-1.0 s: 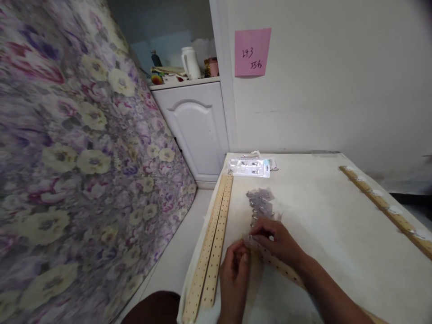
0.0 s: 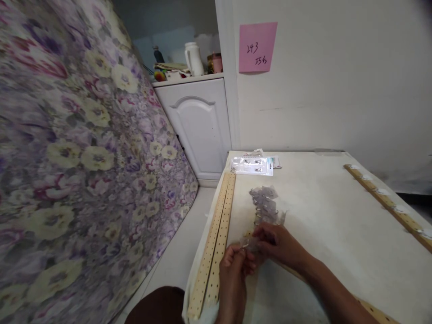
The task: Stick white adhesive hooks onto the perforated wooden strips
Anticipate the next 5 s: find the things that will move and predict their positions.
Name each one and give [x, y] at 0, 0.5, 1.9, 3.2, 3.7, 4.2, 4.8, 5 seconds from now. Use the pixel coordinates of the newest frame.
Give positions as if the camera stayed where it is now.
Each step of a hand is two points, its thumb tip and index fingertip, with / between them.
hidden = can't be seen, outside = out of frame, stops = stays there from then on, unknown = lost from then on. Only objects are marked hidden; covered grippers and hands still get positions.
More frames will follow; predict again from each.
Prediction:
perforated wooden strip: [304, 278] [304, 278] [304, 278] [304, 278] [312, 280] [314, 286] [293, 279] [293, 279]
clear square adhesive hook: [250, 245] [254, 239] [253, 236] [251, 235] [251, 237] [243, 226] stops
left hand: [246, 248]/[246, 253] [249, 252]/[247, 239] [251, 245]/[251, 239] [250, 246]/[250, 238] [249, 247]/[247, 237] [247, 258]/[248, 248] [251, 261]/[253, 252] [252, 260]/[254, 251]
right hand: [261, 243]/[254, 239] [265, 230]/[256, 226] [260, 235]/[254, 226] [259, 235]/[256, 227] [292, 259]/[288, 251] [330, 306]/[322, 291] [307, 269]/[306, 269] [291, 224]/[291, 221]

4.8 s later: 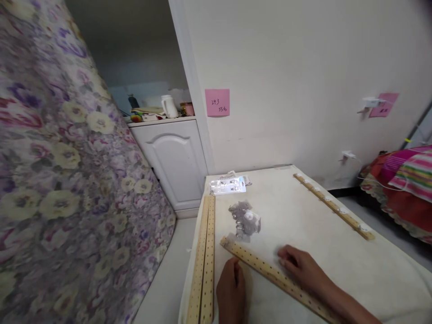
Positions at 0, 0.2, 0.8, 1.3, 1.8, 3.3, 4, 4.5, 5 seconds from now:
clear square adhesive hook: hidden [264, 224] [268, 232] [277, 223] [267, 245] [246, 252] stops
clear square adhesive hook: hidden hidden [261, 244] [271, 236] stops
left hand: [239, 269]/[240, 261] [240, 268]/[241, 261] [241, 268]/[243, 263] [243, 268]/[244, 263] [247, 268]/[249, 265] [243, 263]/[241, 259] [241, 257]/[239, 254] [240, 258]/[235, 249] [241, 257]/[233, 247]
right hand: [281, 260]/[281, 261] [265, 227]/[265, 226] [272, 232]/[268, 227] [285, 224]/[282, 223] [267, 241]/[269, 243] [253, 248]/[250, 246] [251, 248]/[247, 243] stops

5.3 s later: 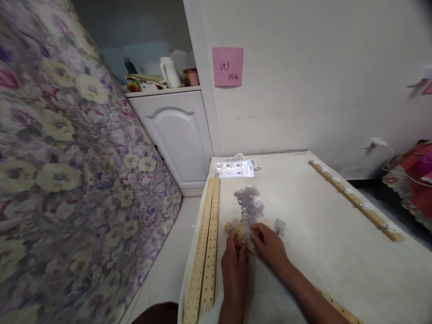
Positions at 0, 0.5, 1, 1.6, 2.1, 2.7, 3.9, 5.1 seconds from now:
clear square adhesive hook: [246, 238] [247, 238] [247, 239] [246, 240] [246, 240] [244, 251] stops
left hand: [242, 245]/[237, 232] [244, 246]/[238, 235] [243, 247]/[244, 242] [242, 246]/[246, 242] [242, 246]/[245, 243] [242, 248]/[244, 245] [242, 251]/[243, 245] [241, 253]/[245, 252]
right hand: [255, 236]/[252, 230] [252, 238]/[252, 230] [252, 238]/[252, 230] [252, 238]/[252, 230] [252, 239]/[252, 230] [252, 238]/[252, 231] [267, 218]/[265, 219] [245, 219]/[243, 221]

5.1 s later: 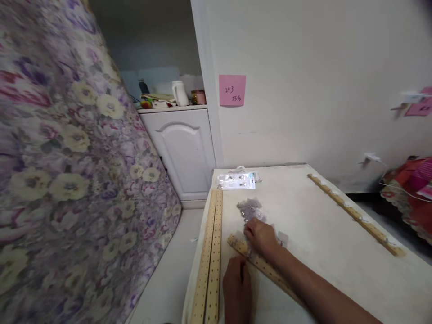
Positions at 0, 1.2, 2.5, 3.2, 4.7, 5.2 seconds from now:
perforated wooden strip: [278, 279] [286, 282] [269, 277] [264, 271] stops
clear square adhesive hook: [248, 251] [248, 251] [248, 251] [246, 223] [242, 218] [241, 221]
left hand: [246, 266]/[250, 265] [246, 267]/[248, 265] [245, 267]/[247, 261] [240, 242]/[238, 231] [240, 245]/[238, 233] [241, 246]/[238, 234]
right hand: [249, 231]/[247, 233] [301, 292]/[300, 279] [273, 270]/[272, 268] [256, 234]/[252, 230] [248, 233]/[247, 225] [247, 233]/[247, 226]

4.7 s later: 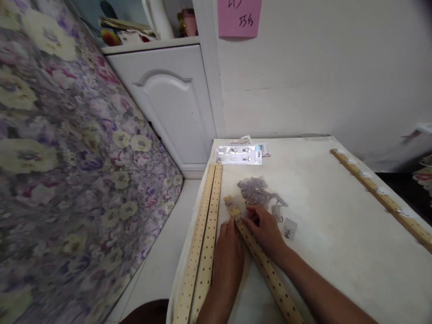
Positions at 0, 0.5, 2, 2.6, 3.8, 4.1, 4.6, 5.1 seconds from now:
clear square adhesive hook: [277, 213] [277, 213] [277, 213] [268, 211] [257, 227] [248, 241] [244, 242] [251, 239]
left hand: [236, 233]/[235, 217] [237, 234]/[235, 218] [238, 236]/[239, 224] [238, 243]/[241, 231] [245, 244]/[254, 238] [242, 241]/[247, 240] [242, 244]/[240, 248] [251, 258]/[252, 259]
right hand: [247, 219]/[246, 209] [245, 219]/[246, 210] [244, 220]/[246, 211] [267, 215]/[264, 210] [268, 233]/[260, 232] [259, 249]/[249, 246] [249, 248]/[251, 246] [257, 234]/[258, 238]

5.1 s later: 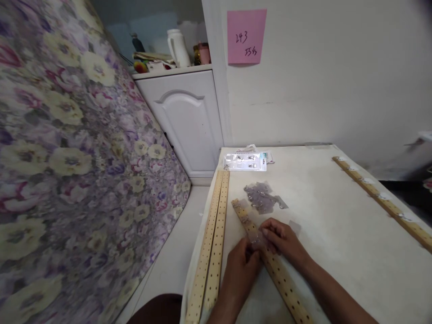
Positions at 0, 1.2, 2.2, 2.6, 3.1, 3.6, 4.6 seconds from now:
left hand: [258, 253]/[258, 254] [253, 245]/[257, 246] [254, 246]/[257, 246] [254, 246]/[257, 247] [253, 246]/[257, 246] [252, 245]/[257, 246] [253, 249]/[257, 248]
right hand: [263, 231]/[263, 235] [264, 232]/[259, 227] [264, 231]/[259, 227] [263, 232]/[259, 228] [263, 233]/[259, 228] [263, 232]/[259, 226] [298, 228]/[296, 220]

